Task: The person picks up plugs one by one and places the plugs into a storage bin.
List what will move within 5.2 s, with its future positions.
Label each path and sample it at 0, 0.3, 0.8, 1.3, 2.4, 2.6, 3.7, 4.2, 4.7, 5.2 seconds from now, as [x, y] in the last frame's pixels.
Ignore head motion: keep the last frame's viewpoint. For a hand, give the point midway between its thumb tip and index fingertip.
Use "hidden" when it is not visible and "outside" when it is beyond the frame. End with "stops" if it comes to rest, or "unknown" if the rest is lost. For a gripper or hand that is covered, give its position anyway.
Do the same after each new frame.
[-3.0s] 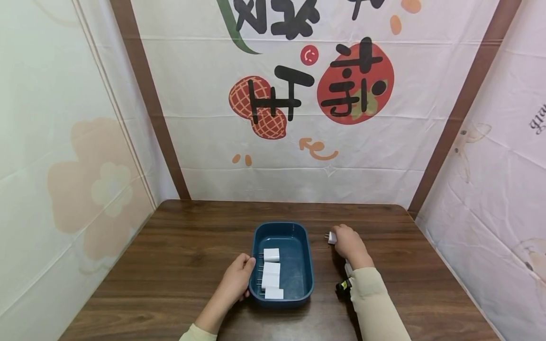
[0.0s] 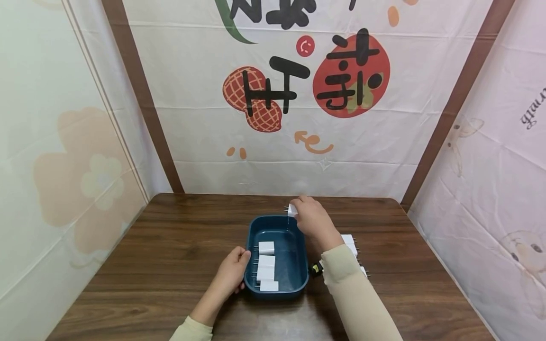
white charger plug: [293, 210] [288, 211] [281, 214] [275, 218] [268, 225] [267, 226] [265, 231] [262, 233] stops
right hand: [282, 210] [278, 210] [271, 212] [265, 216] [259, 224] [258, 225] [254, 229] [252, 232] stops

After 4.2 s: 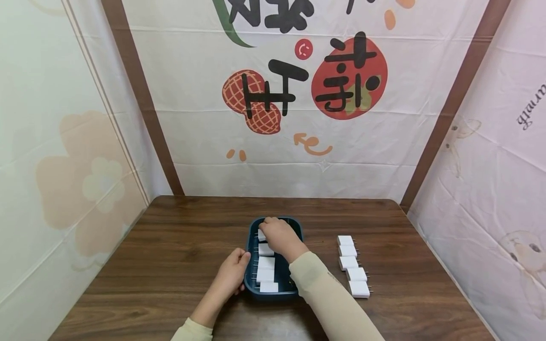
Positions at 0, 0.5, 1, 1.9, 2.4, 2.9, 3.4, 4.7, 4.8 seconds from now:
right hand: [252, 233] [252, 234] [252, 236] [251, 237] [248, 235] [247, 232] [247, 229] [255, 220] [257, 220]

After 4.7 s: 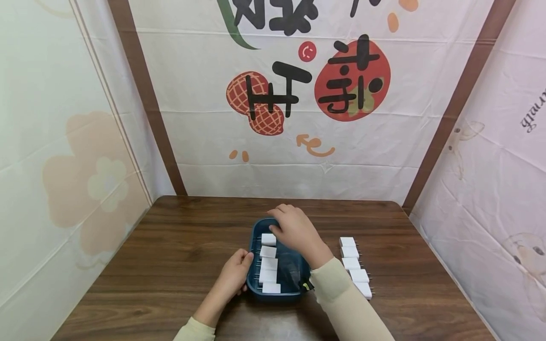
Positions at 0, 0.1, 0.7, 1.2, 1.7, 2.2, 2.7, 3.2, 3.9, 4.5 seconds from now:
right hand: [258, 220] [260, 221] [276, 227] [284, 228] [296, 223] [308, 220] [321, 221] [328, 225] [336, 235] [337, 237]

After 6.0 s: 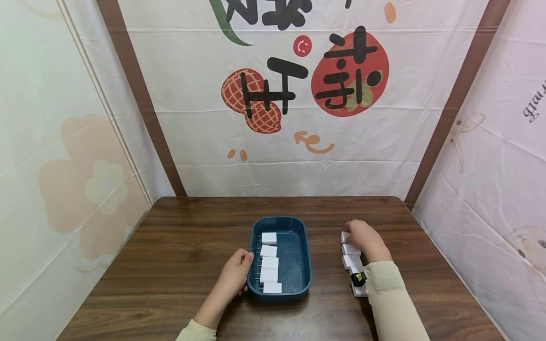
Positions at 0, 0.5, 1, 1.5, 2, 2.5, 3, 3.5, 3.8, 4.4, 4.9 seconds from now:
white charger plug: [346, 237] [345, 237] [345, 235] [347, 234] [347, 233] [346, 228] [341, 227] [332, 228] [326, 230] [316, 236] [307, 244]
right hand: [334, 234] [333, 234] [335, 235] [337, 235] [338, 233] [335, 227] [329, 226] [321, 227] [315, 230] [303, 237] [294, 244]

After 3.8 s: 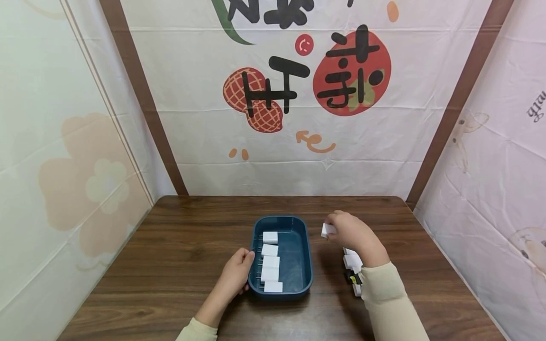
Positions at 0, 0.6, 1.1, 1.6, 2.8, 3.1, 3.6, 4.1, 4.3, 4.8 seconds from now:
white charger plug: [328, 230] [317, 236] [308, 243] [299, 251] [290, 267] [289, 270] [287, 276] [286, 281] [286, 282] [287, 285]
right hand: [316, 230] [304, 237] [295, 244] [286, 252] [279, 268] [279, 271] [277, 278] [278, 282] stops

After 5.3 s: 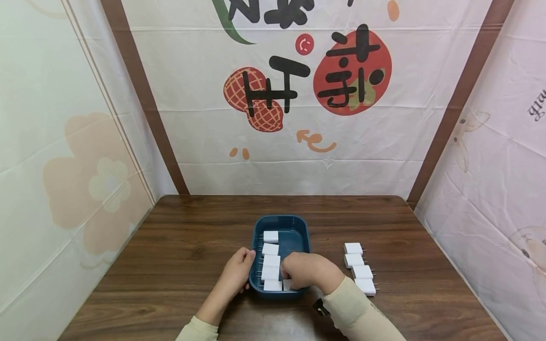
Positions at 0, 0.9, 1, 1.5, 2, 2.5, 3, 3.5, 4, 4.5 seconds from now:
right hand: [282, 284] [280, 285] [280, 285] [279, 285] [279, 282] [281, 273] [288, 259] [303, 243] [319, 233] [330, 228]

